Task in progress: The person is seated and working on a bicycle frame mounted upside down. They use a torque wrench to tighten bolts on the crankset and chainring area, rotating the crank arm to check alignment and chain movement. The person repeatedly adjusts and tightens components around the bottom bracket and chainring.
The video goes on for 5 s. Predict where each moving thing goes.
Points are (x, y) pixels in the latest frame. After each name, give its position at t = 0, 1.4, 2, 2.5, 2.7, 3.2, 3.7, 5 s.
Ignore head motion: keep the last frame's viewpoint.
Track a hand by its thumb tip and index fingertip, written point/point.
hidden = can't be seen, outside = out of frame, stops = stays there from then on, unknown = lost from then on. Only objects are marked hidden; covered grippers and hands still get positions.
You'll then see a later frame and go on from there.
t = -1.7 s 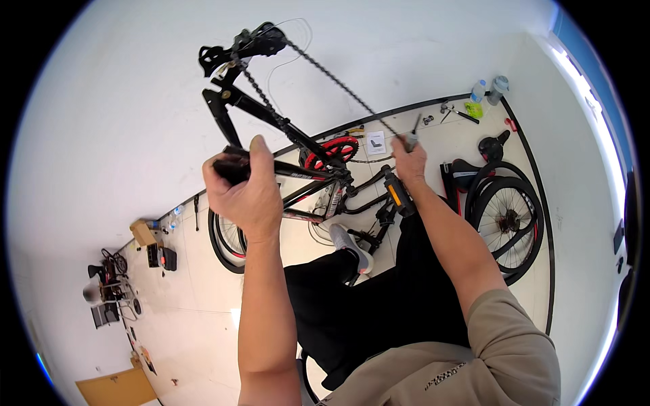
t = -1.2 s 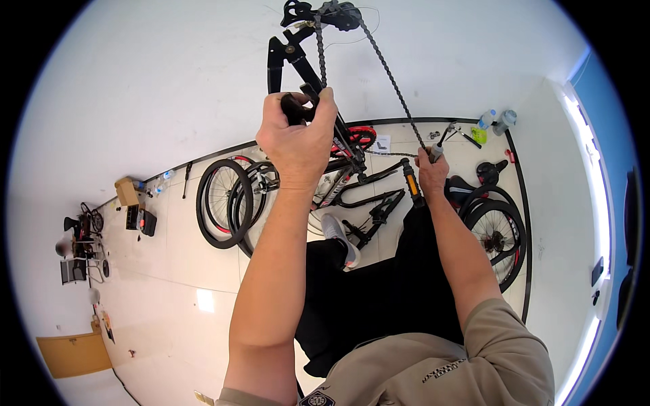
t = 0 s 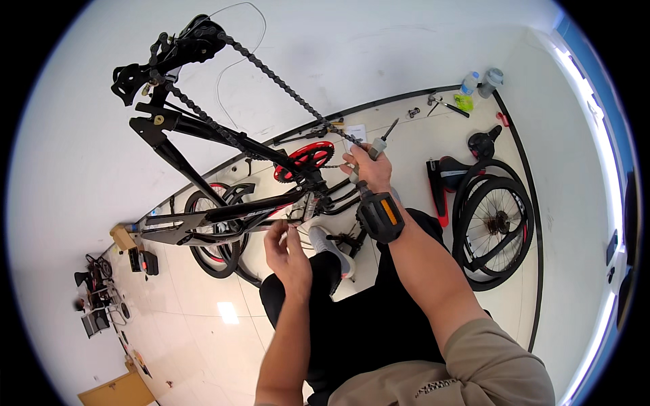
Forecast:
black and red bicycle frame: (284, 197) (284, 197) (284, 197) (284, 197) (284, 197) (286, 179) (284, 187) (303, 194)
grey-handled screwdriver: (378, 147) (371, 144) (410, 127) (425, 117) (402, 118) (388, 124) (383, 133) (413, 146)
bicycle chain: (295, 96) (311, 103) (309, 103) (320, 97) (345, 82) (319, 84) (341, 72) (396, 104)
left hand: (292, 229)/(282, 222) (280, 160)/(282, 156) (273, 157)/(275, 149) (259, 155)/(261, 149) (250, 161)/(250, 156) (249, 167)/(247, 163) (252, 169)/(257, 168) (289, 181)/(284, 170)
right hand: (355, 146)/(356, 146) (350, 144)/(352, 146) (390, 112)/(390, 109) (408, 99)/(407, 96) (381, 113)/(382, 115) (368, 120)/(368, 119) (365, 131)/(366, 133) (405, 131)/(397, 133)

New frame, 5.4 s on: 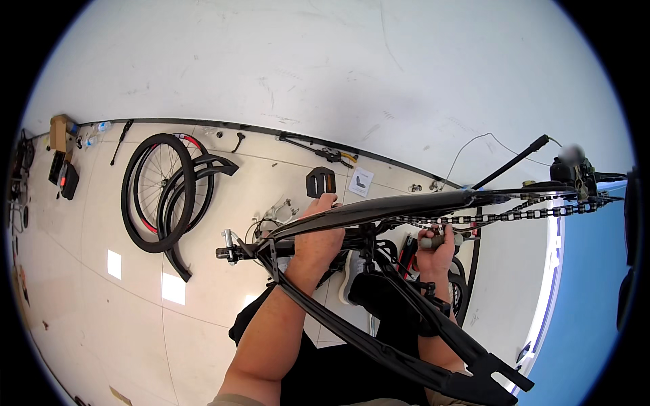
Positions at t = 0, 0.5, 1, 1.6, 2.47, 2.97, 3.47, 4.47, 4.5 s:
grey-handled screwdriver: (443, 241) (443, 239) (440, 241) (443, 228) (392, 197) (412, 177) (407, 179) (415, 147) (413, 147)
bicycle chain: (472, 218) (475, 211) (470, 208) (473, 199) (481, 200) (483, 193) (482, 200) (486, 191) (487, 193)
left hand: (340, 212)/(339, 201) (333, 211)/(334, 198) (356, 206)/(354, 188) (355, 211)/(357, 183) (353, 215)/(352, 173) (350, 211)/(341, 172) (347, 212)/(346, 194) stops
right hand: (451, 226)/(442, 227) (451, 225)/(440, 223) (450, 226)/(438, 225) (421, 229)/(417, 222) (385, 215)/(379, 203) (397, 190)/(390, 182) (391, 194)/(382, 185) (401, 159)/(406, 157) (400, 158)/(406, 155)

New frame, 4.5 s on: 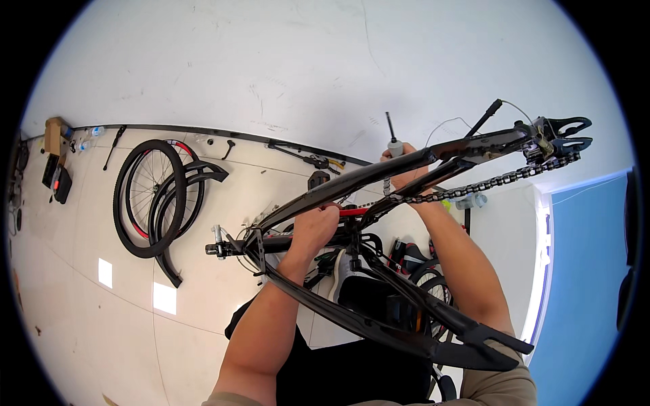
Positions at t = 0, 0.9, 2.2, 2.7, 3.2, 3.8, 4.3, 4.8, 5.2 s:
grey-handled screwdriver: (395, 148) (371, 164) (409, 238) (425, 229) (444, 218) (474, 191) (525, 192) (587, 171) (541, 150)
bicycle chain: (469, 189) (463, 187) (370, 172) (388, 142) (392, 141) (402, 142) (405, 151) (412, 155) (392, 150)
left hand: (328, 212)/(332, 199) (328, 210)/(327, 190) (315, 203)/(307, 199) (312, 213)/(307, 198) (310, 210)/(305, 197) (318, 206)/(311, 201) (321, 209)/(315, 202) (318, 205)/(312, 200) (315, 203)/(310, 201)
right hand: (383, 159)/(388, 157) (358, 182)/(363, 181) (410, 247)/(409, 233) (405, 225)/(418, 205) (428, 205)/(427, 203) (445, 182)/(444, 152) (489, 168)/(481, 140) (556, 153)/(545, 94) (518, 144)/(515, 128)

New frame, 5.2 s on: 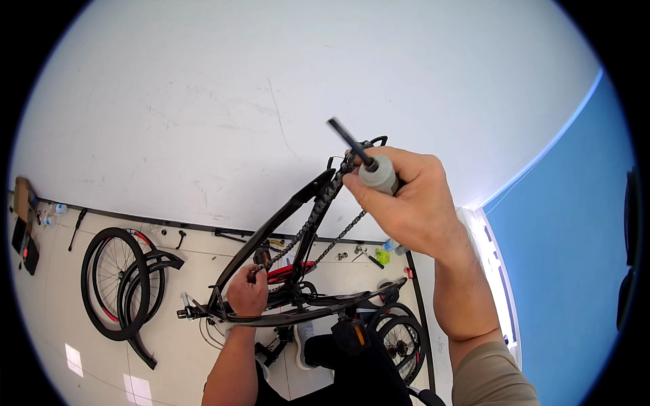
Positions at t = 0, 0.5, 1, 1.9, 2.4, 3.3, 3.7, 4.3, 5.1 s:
black and red bicycle frame: (286, 292) (286, 292) (287, 293) (271, 290) (276, 274) (242, 261) (240, 263) (262, 278) (281, 292)
grey-handled screwdriver: (378, 174) (442, 227) (403, 286) (340, 236) (424, 289) (401, 359) (401, 360) (406, 353) (391, 318)
bicycle chain: (313, 216) (303, 212) (295, 213) (348, 212) stops
left hand: (260, 269)/(256, 269) (259, 267)/(256, 267) (264, 268)/(258, 264) (289, 306)/(279, 283) (344, 226)/(311, 234) (291, 189)/(271, 196) (286, 192)/(266, 200) (313, 211)/(287, 218) (348, 233)/(319, 227)
right hand: (356, 178)/(358, 170) (398, 240)/(388, 239) (354, 289)/(368, 276) (318, 258)/(333, 247) (425, 270)/(410, 273) (402, 358)/(394, 355) (404, 356)/(395, 356) (409, 348)/(400, 347) (378, 314)/(378, 316)

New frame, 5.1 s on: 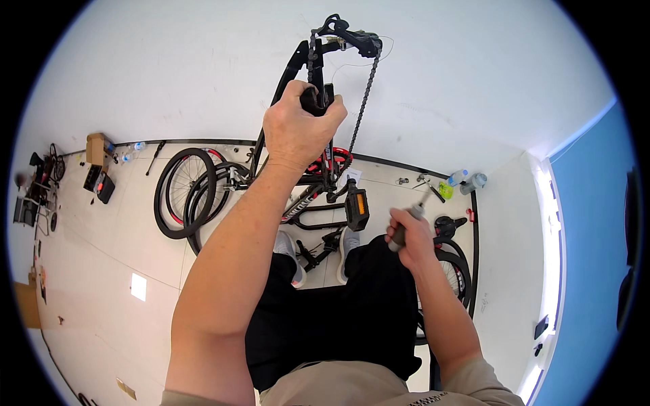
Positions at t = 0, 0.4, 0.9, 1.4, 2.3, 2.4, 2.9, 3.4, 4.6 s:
grey-handled screwdriver: (409, 219) (373, 183) (349, 188) (354, 179) (388, 173) (386, 172) (382, 177) (373, 174) (377, 178)
black pedal with crank arm: (357, 208) (353, 209) (331, 211) (338, 210) (374, 209) (373, 207) (370, 208) (359, 206) (358, 205)
right hand: (395, 210)/(396, 214) (356, 187)/(355, 194) (330, 186)/(334, 192) (339, 186)/(332, 194) (371, 185)/(373, 188) (370, 184)/(372, 187) (368, 183)/(367, 188) (356, 182)/(355, 186) (366, 175)/(354, 185)

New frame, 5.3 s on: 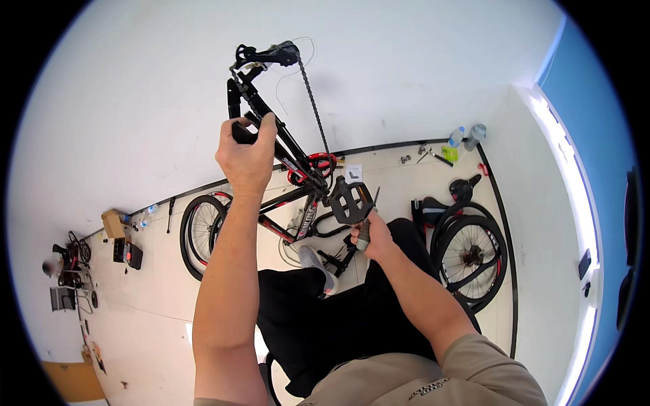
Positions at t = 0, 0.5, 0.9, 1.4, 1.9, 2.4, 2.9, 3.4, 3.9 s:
grey-handled screwdriver: (367, 225) (373, 223) (382, 217) (371, 218) (372, 217) (371, 220) (372, 219) (372, 231) (365, 232)
left hand: (270, 116)/(251, 127) (266, 110)/(248, 120) (274, 111)/(257, 122) (275, 112)/(258, 124) (268, 128)/(249, 127) (318, 255)/(314, 250) (313, 196)/(336, 198) (342, 183)/(363, 179) (333, 181)/(352, 177)
right hand: (365, 203)/(357, 216) (365, 214)/(361, 210) (381, 214)/(372, 203) (356, 206)/(360, 210) (361, 208)/(359, 210) (361, 207)/(359, 209) (358, 210)/(354, 212) (370, 209)/(356, 211) (365, 207)/(352, 207)

